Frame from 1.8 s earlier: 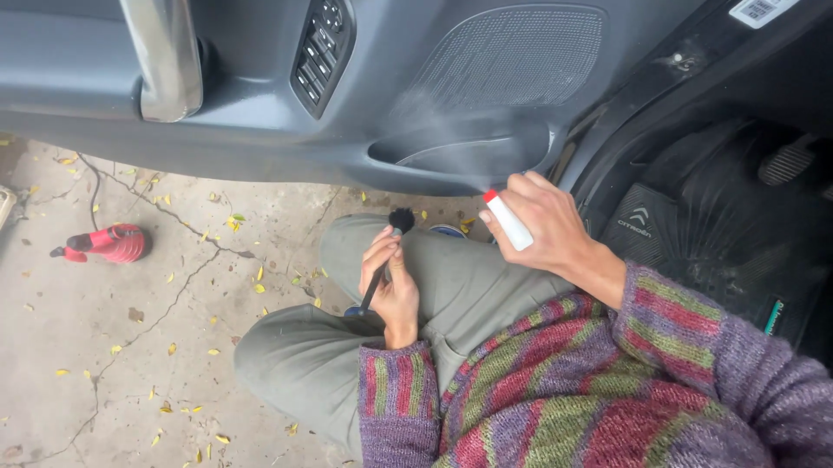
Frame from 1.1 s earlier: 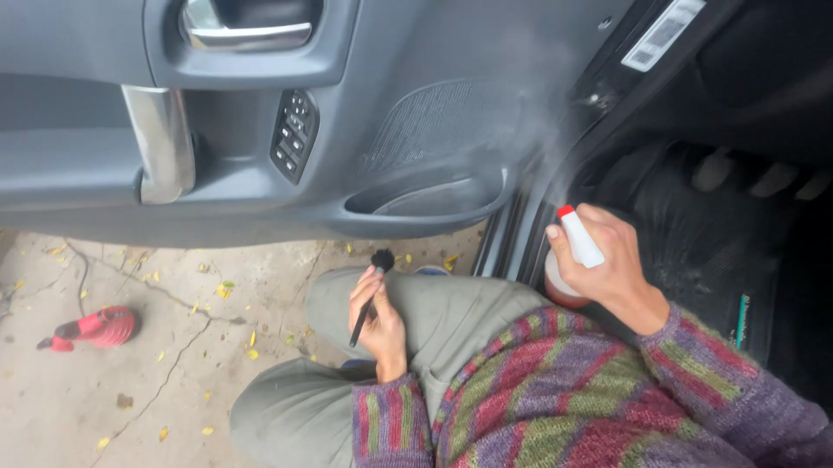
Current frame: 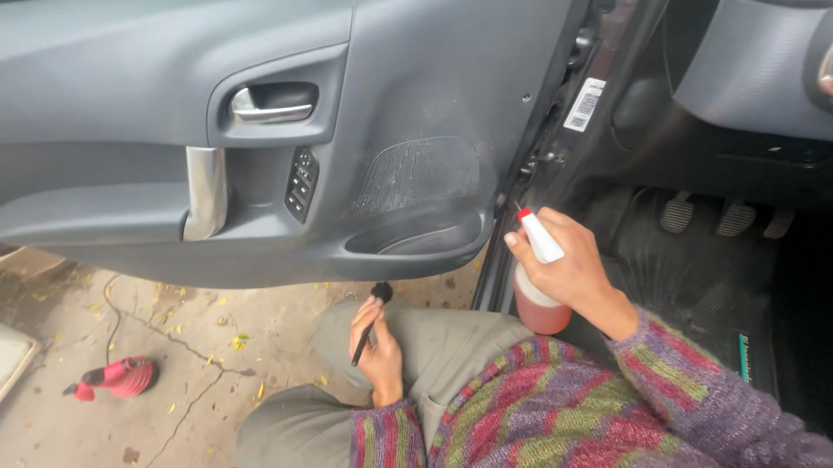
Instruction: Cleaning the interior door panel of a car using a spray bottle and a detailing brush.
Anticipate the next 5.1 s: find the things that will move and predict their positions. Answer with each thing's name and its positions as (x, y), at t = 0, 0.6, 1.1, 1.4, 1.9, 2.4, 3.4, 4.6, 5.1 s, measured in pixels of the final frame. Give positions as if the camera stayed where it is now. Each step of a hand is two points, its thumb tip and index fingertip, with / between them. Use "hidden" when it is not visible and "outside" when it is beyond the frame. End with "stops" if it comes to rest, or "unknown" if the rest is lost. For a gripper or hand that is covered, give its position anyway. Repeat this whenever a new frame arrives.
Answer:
spray bottle with white and red trigger: (541, 278) (493, 256) (509, 229) (531, 230) (547, 245) (544, 247) (544, 252) (537, 252) (538, 243)
black detailing brush: (368, 322) (382, 313) (399, 242) (485, 204) (454, 201) (422, 214) (482, 218) (485, 227) (477, 198)
left hand: (377, 311)/(377, 311) (393, 297)/(392, 300) (409, 229)/(412, 248) (476, 205)/(470, 196) (459, 205)/(460, 209) (474, 192)/(467, 203) (469, 226)/(470, 228) (472, 225)/(468, 242) (489, 210)/(482, 219)
right hand: (506, 239)/(524, 244) (469, 231)/(485, 236) (483, 218)/(498, 220) (523, 220)/(511, 217) (553, 232)/(542, 223) (549, 231)/(540, 225) (547, 240)/(541, 239) (543, 242)/(537, 243) (538, 238)/(532, 236)

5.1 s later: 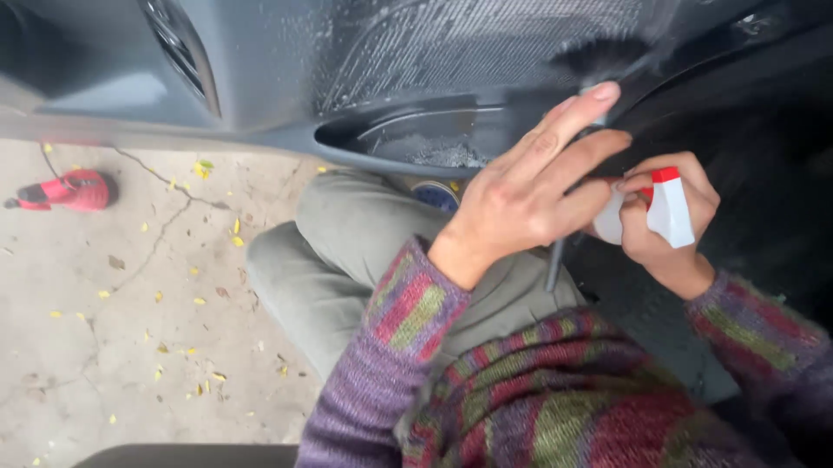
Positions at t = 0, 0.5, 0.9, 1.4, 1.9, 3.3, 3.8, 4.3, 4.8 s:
spray bottle with white and red trigger: (627, 214) (619, 231) (604, 225) (603, 246) (615, 245) (525, 299) (514, 284) (520, 299) (525, 278)
black detailing brush: (579, 166) (560, 196) (518, 200) (484, 196) (515, 172) (405, 200) (413, 221) (364, 232) (345, 194)
left hand: (593, 199)/(574, 215) (575, 212)/(552, 219) (531, 197)/(519, 196) (498, 197)/(487, 202) (532, 188)/(527, 190) (422, 212)/(402, 223) (407, 206)/(399, 224) (408, 208)/(391, 226) (389, 195)/(369, 239)
right hand: (631, 206)/(624, 201) (629, 216)/(619, 204) (602, 201)/(599, 193) (584, 199)/(606, 211) (600, 207)/(617, 214) (495, 266)/(498, 271) (491, 254)/(490, 255) (501, 263)/(498, 261) (527, 253)/(518, 248)

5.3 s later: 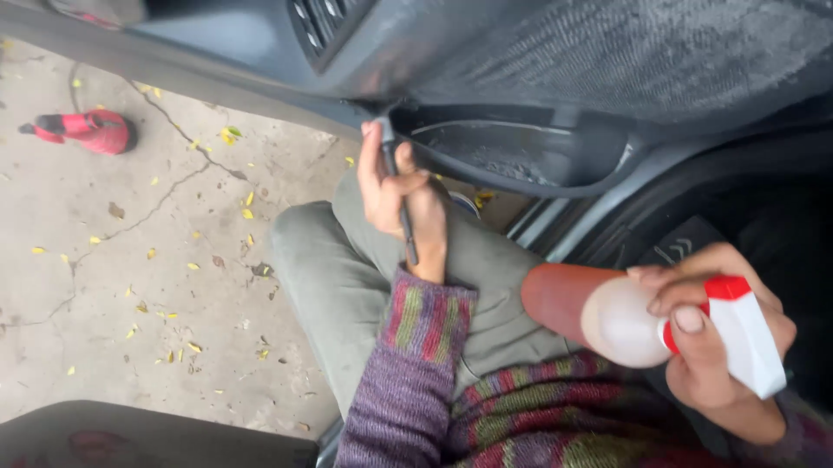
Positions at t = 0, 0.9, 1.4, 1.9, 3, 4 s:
spray bottle with white and red trigger: (630, 320) (633, 316) (654, 318) (721, 328) (705, 360) outside
black detailing brush: (396, 185) (606, 193) (475, 185) (708, 193) outside (383, 306)
left hand: (441, 158)/(437, 145) (606, 188)/(589, 195) (606, 166)/(585, 178) (716, 197)/(716, 197) outside (388, 309)/(381, 339)
right hand: (687, 306)/(658, 306) (692, 305)/(659, 301) (689, 297)/(670, 291) (752, 337)/(750, 339) (698, 349)/(696, 344) unknown

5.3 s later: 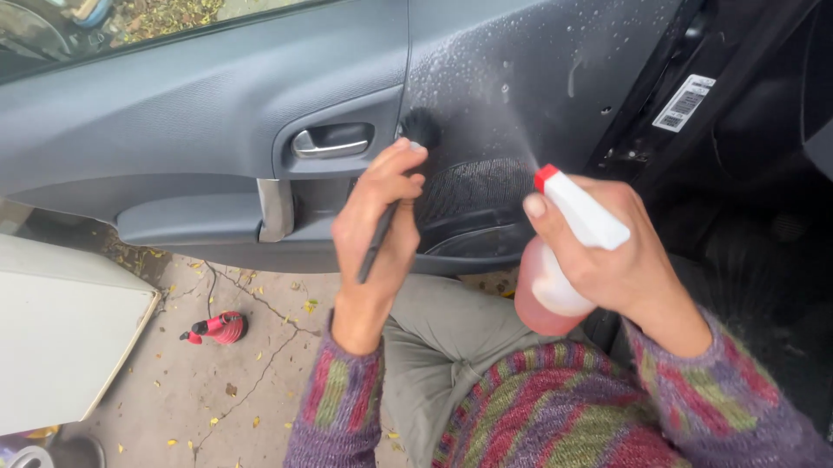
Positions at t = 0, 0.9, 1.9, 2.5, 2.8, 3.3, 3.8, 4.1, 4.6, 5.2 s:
spray bottle with white and red trigger: (560, 270) (592, 335) (614, 330) (619, 323) (613, 327) (609, 337) stops
black detailing brush: (392, 198) (527, 121) (641, 154) (563, 171) (538, 187) (479, 207) (434, 239) (410, 231) (426, 244) (395, 267)
left hand: (410, 176)/(407, 181) (538, 136)/(549, 124) (619, 162)/(628, 152) (557, 170)/(570, 159) (520, 158)/(525, 162) (463, 181)/(469, 182) (419, 215)/(434, 210) (401, 205)/(413, 202) (409, 233)/(421, 230) (387, 246)/(394, 254)
right hand: (531, 208)/(557, 228) (591, 323)/(571, 306) (603, 321)/(589, 296) (608, 318)/(592, 297) (608, 317)/(593, 299) (602, 322)/(584, 303) (603, 323)/(587, 308) (600, 325)/(582, 320) stops

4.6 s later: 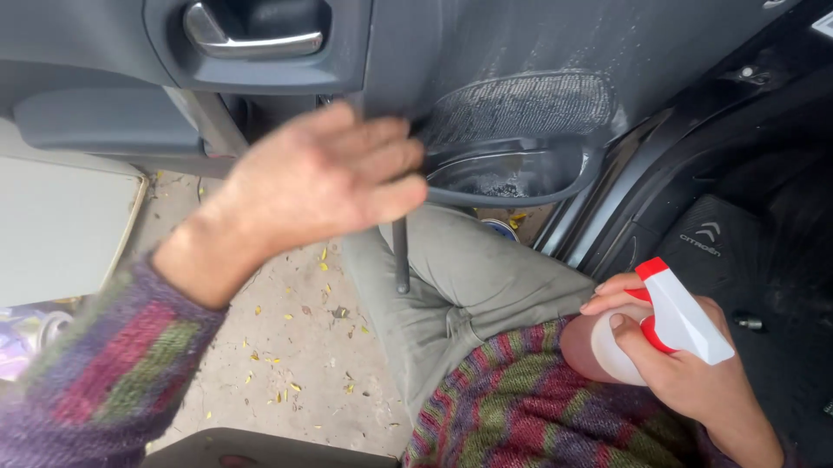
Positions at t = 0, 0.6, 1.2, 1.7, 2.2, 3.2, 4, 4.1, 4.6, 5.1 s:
spray bottle with white and red trigger: (626, 341) (624, 341) (615, 334) (610, 342) (617, 341) (618, 341) (492, 355) (415, 340) (327, 293) (371, 305)
black detailing brush: (400, 205) (357, 227) (370, 216) (382, 221) (425, 210) (512, 176) (393, 264) (331, 308) (276, 400) (307, 382)
left hand: (376, 185)/(393, 185) (348, 195)/(355, 210) (369, 204)/(375, 210) (383, 206)/(389, 207) (424, 187)/(426, 198) (507, 166)/(509, 179) (407, 247)/(405, 260) (343, 286)/(345, 299) (282, 371)/(284, 386) (321, 349)/(316, 367)
right hand: (622, 317)/(599, 307) (615, 319)/(596, 304) (612, 319)/(598, 295) (610, 324)/(595, 294) (606, 325)/(590, 301) (608, 336)/(595, 301) (480, 346)/(470, 331) (407, 327)/(388, 309) (309, 272)/(305, 256) (366, 290)/(354, 257)

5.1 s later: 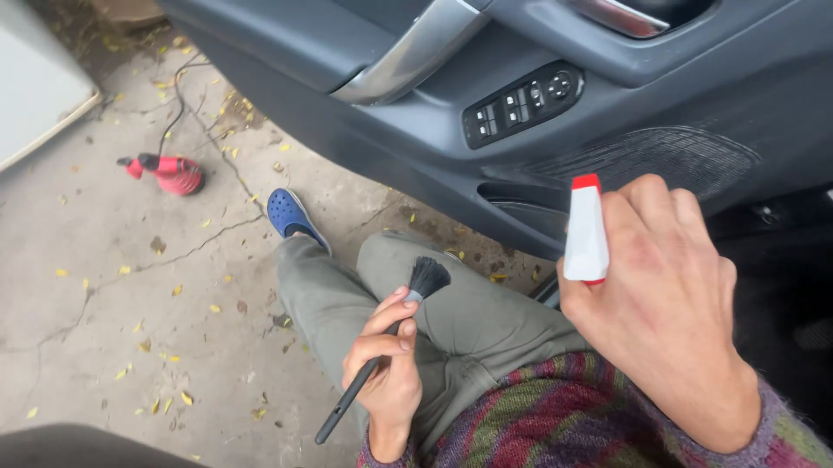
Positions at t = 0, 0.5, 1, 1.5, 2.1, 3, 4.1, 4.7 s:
spray bottle with white and red trigger: (586, 266) (544, 262) (498, 243) (548, 271) (532, 295) (528, 289) (511, 285) (518, 291)
black detailing brush: (384, 348) (310, 312) (346, 207) (465, 90) (475, 143) (439, 139) (442, 98) (412, 101)
left hand: (409, 317)/(401, 334) (350, 293)/(329, 298) (389, 187)/(371, 185) (481, 100)/(478, 98) (496, 118)/(489, 116) (448, 126)/(447, 125) (458, 101)/(457, 99) (459, 81)/(451, 84)
right hand: (581, 251)/(592, 214) (526, 231)/(558, 226) (474, 225)/(502, 218) (547, 265)/(542, 247) (540, 299)/(540, 296) (535, 291)/(536, 286) (522, 291)/(522, 284) (525, 294)/(522, 285)

